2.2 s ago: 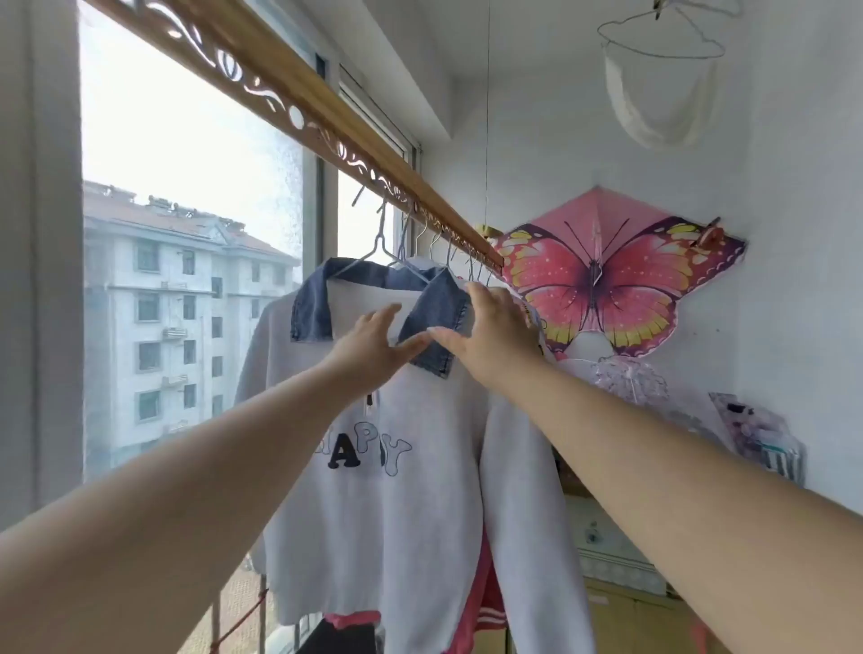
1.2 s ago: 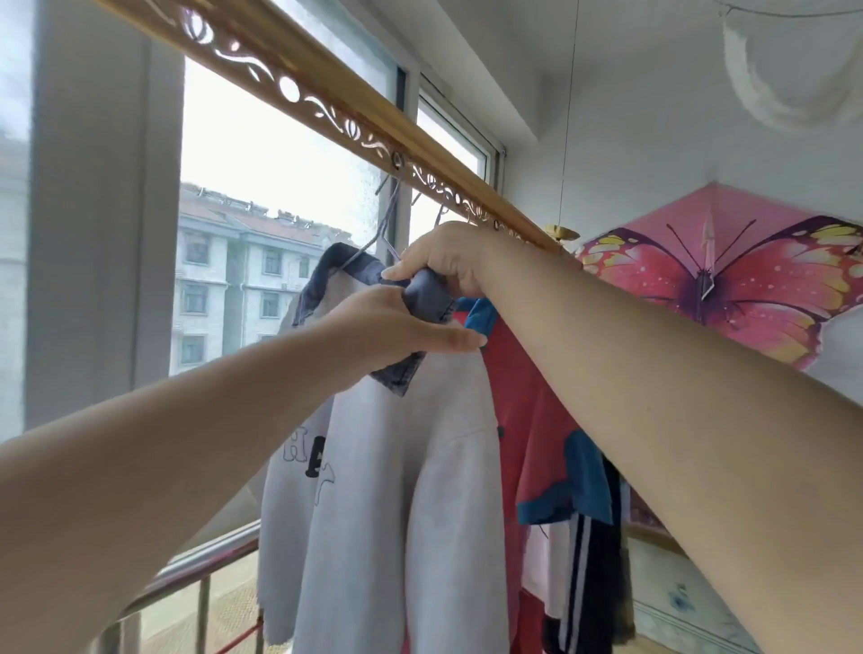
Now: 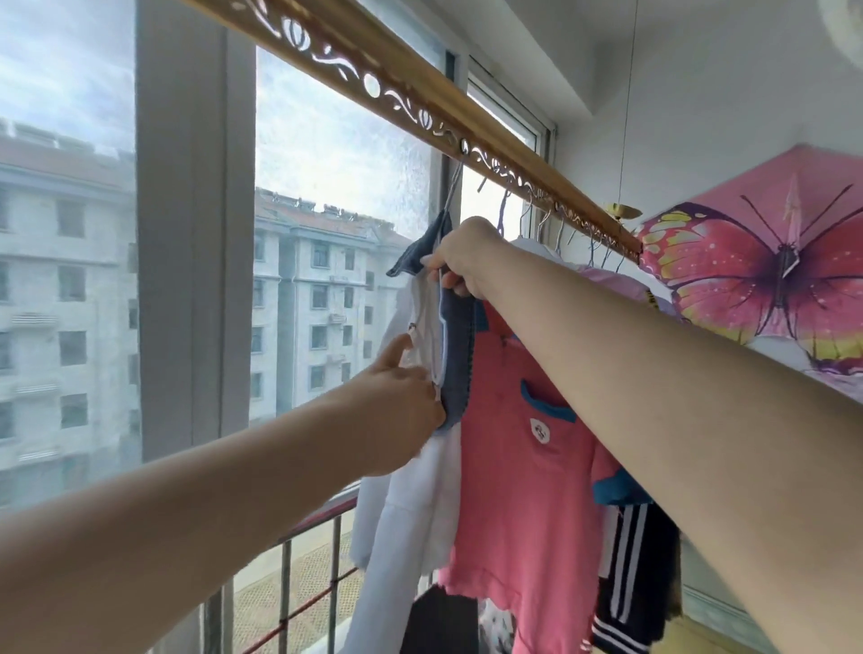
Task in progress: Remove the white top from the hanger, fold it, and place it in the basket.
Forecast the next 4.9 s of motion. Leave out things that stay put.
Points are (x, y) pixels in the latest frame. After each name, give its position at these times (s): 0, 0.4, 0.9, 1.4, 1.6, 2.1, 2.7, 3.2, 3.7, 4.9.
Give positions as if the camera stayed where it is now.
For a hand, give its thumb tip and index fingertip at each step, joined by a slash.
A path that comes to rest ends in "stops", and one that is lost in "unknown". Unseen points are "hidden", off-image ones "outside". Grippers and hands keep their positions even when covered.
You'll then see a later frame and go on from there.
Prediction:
white top with denim collar: (411, 492) (453, 503) (452, 511) (428, 553) (424, 570) (411, 546) (407, 599) (418, 613) (408, 633) (417, 647)
light blue wire hanger: (442, 270) (473, 285) (527, 241) (455, 294) (446, 302) (440, 314) stops
left hand: (429, 428)/(427, 415) (433, 421)/(416, 412) (470, 344)/(469, 348) (430, 383)/(440, 385) (438, 383)/(432, 400) (392, 423)/(408, 386) (369, 453)/(391, 403) (372, 467)/(395, 416) (396, 462)/(413, 423) (376, 478)/(392, 434)
right hand: (431, 264)/(438, 271) (455, 250)/(455, 255) (519, 173)/(490, 208) (496, 325)/(491, 338) (502, 346)/(497, 356) (437, 419)/(433, 412) (408, 435)/(409, 451) (417, 453)/(426, 453) (434, 456)/(435, 452) (412, 463)/(410, 462)

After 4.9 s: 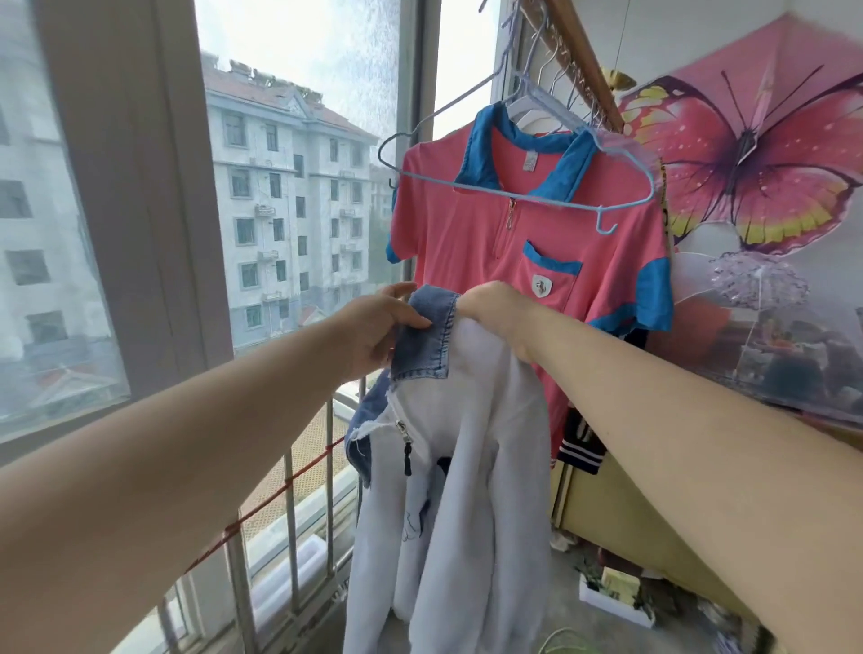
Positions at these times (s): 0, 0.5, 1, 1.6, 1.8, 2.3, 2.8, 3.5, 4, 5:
white top with denim collar: (458, 472) (491, 458) (476, 496) (478, 636) (470, 639) (457, 620) (446, 622) (439, 610) (461, 623) (445, 621)
left hand: (421, 333)/(425, 294) (418, 415)/(393, 401) (394, 428)/(389, 425) (398, 534)/(395, 524) (394, 544)/(385, 532) (407, 524)/(392, 505) (424, 527)/(411, 515) (414, 494)/(395, 489) (470, 502)/(458, 503) (473, 530)/(466, 512)
right hand: (454, 319)/(453, 317) (494, 298)/(469, 285) (526, 353)/(512, 347) (541, 485)/(528, 476) (553, 523)/(524, 490) (529, 509)/(527, 495) (511, 529)/(508, 508) (516, 508)/(532, 516) (476, 479)/(488, 493) (487, 509)/(483, 494)

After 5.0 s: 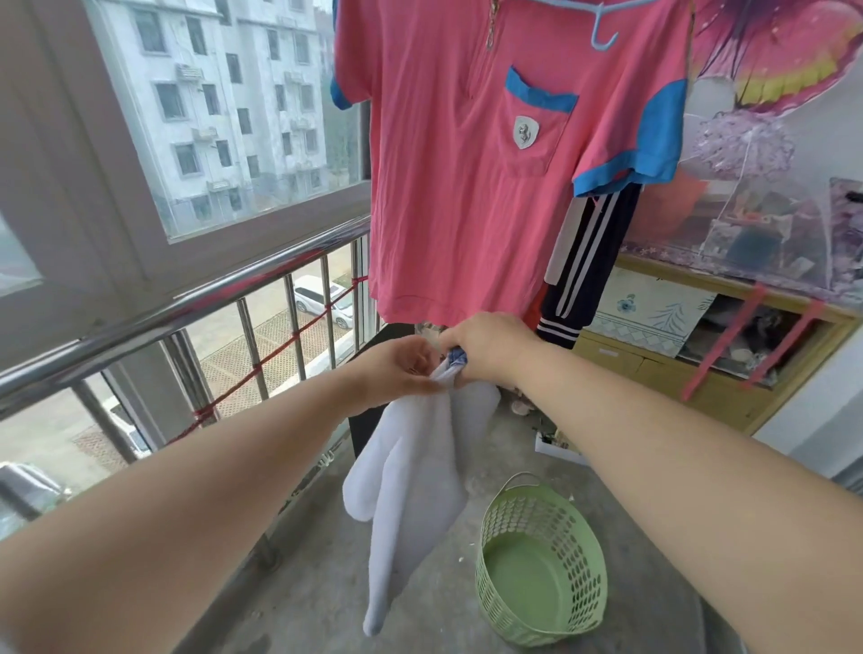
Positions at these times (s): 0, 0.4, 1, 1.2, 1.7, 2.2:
white top with denim collar: (415, 472) (454, 469) (459, 414) (455, 429) (436, 431) (445, 433)
left hand: (442, 393)/(434, 378) (413, 394)/(400, 382) (438, 412)/(422, 390) (425, 425)/(418, 419) (378, 381)/(378, 382) (381, 409)/(419, 392)
right hand: (456, 374)/(452, 361) (477, 319)/(470, 328) (501, 300)/(489, 307) (514, 292)/(502, 299) (532, 297)/(523, 302) (500, 315)/(487, 315)

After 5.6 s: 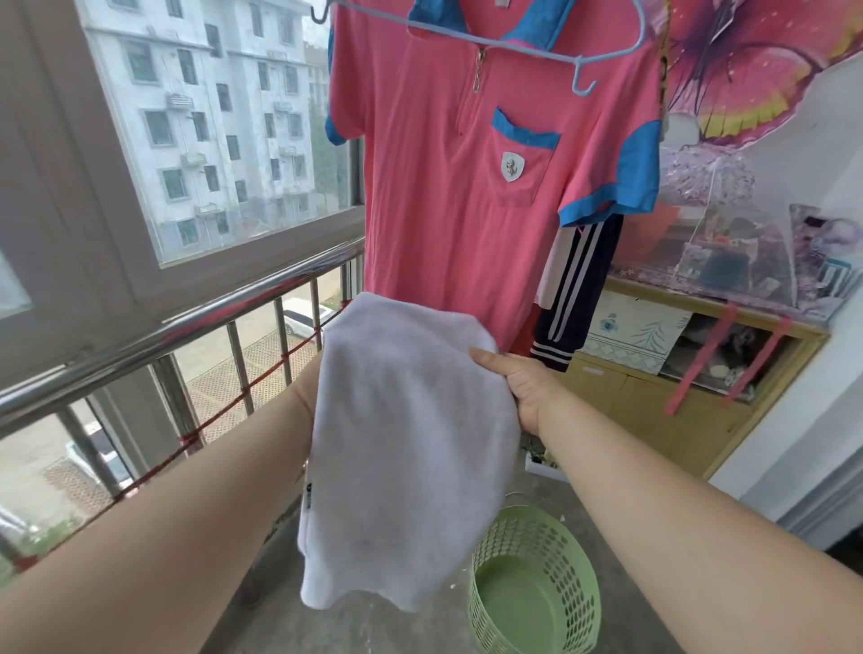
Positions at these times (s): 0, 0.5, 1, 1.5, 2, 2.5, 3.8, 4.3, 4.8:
white top with denim collar: (405, 445) (401, 434) (382, 498) (434, 453) (434, 410) (471, 395) (569, 545) (540, 582) (520, 597)
left hand: (356, 353)/(366, 357) (371, 357)/(382, 373) (378, 379)/(379, 365) (398, 369)/(401, 368) (401, 391)/(404, 402) (451, 399)/(449, 397) (576, 532)/(579, 530) (537, 574)/(535, 570) (522, 596)/(515, 581)
right hand: (463, 360)/(467, 356) (458, 378)/(472, 339) (408, 476)/(391, 379) (450, 423)/(465, 402) (444, 379)/(435, 362) (522, 404)/(508, 436) (590, 545)/(588, 548) (549, 583)/(548, 586) (540, 607)/(542, 618)

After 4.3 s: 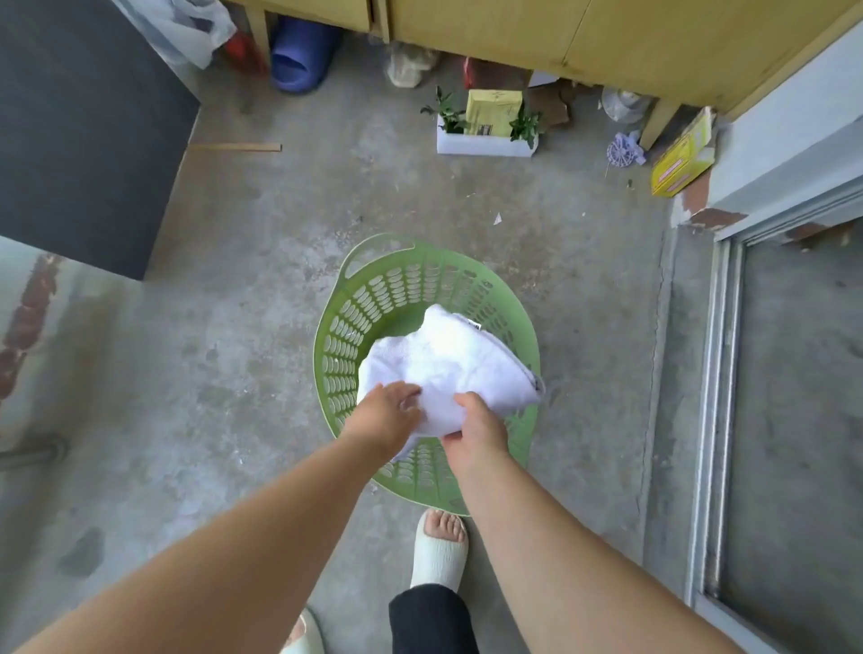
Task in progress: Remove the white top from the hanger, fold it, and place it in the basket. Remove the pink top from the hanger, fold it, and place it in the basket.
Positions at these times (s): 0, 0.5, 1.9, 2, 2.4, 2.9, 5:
white top with denim collar: (442, 371) (418, 382) (418, 382) (418, 382) (418, 382) hidden hidden
left hand: (416, 406)/(419, 385) (401, 423)/(394, 390) unknown
right hand: (445, 403)/(447, 398) (438, 419)/(446, 421) unknown

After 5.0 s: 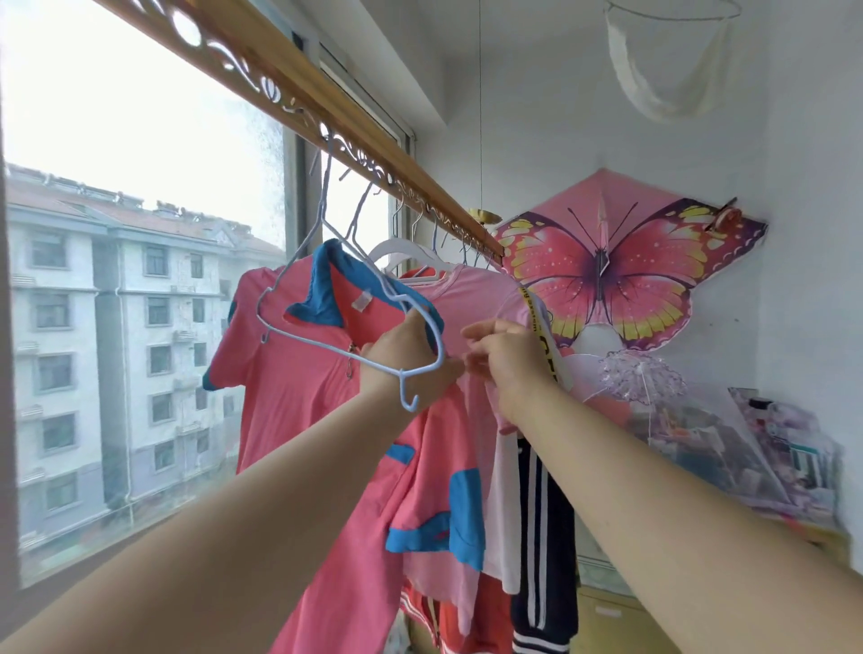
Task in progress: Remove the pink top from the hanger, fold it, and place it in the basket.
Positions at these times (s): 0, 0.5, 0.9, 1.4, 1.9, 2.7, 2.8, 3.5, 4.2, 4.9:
pink polo top with blue collar: (351, 425) (355, 434) (361, 465) (366, 518) (443, 592) (395, 599) (392, 603) outside outside outside
lavender wire hanger: (357, 252) (393, 269) (400, 281) (445, 282) (423, 299) stops
left hand: (455, 356)/(425, 322) (444, 381)/(454, 392) (416, 419)/(426, 414) (434, 397)/(418, 401) (414, 421)/(419, 417) (385, 497)/(401, 461) (388, 500)/(405, 461) (391, 593)/(397, 553) (326, 584)/(326, 586) (348, 583)/(328, 584)
right hand: (476, 354)/(458, 337) (418, 330)/(422, 332) (427, 312)/(442, 335) (456, 320)/(470, 302) (432, 458)/(427, 455) (412, 504)/(427, 489) (407, 473)/(419, 467) (414, 484)/(406, 479) (481, 507)/(470, 498) (488, 506)/(491, 523)

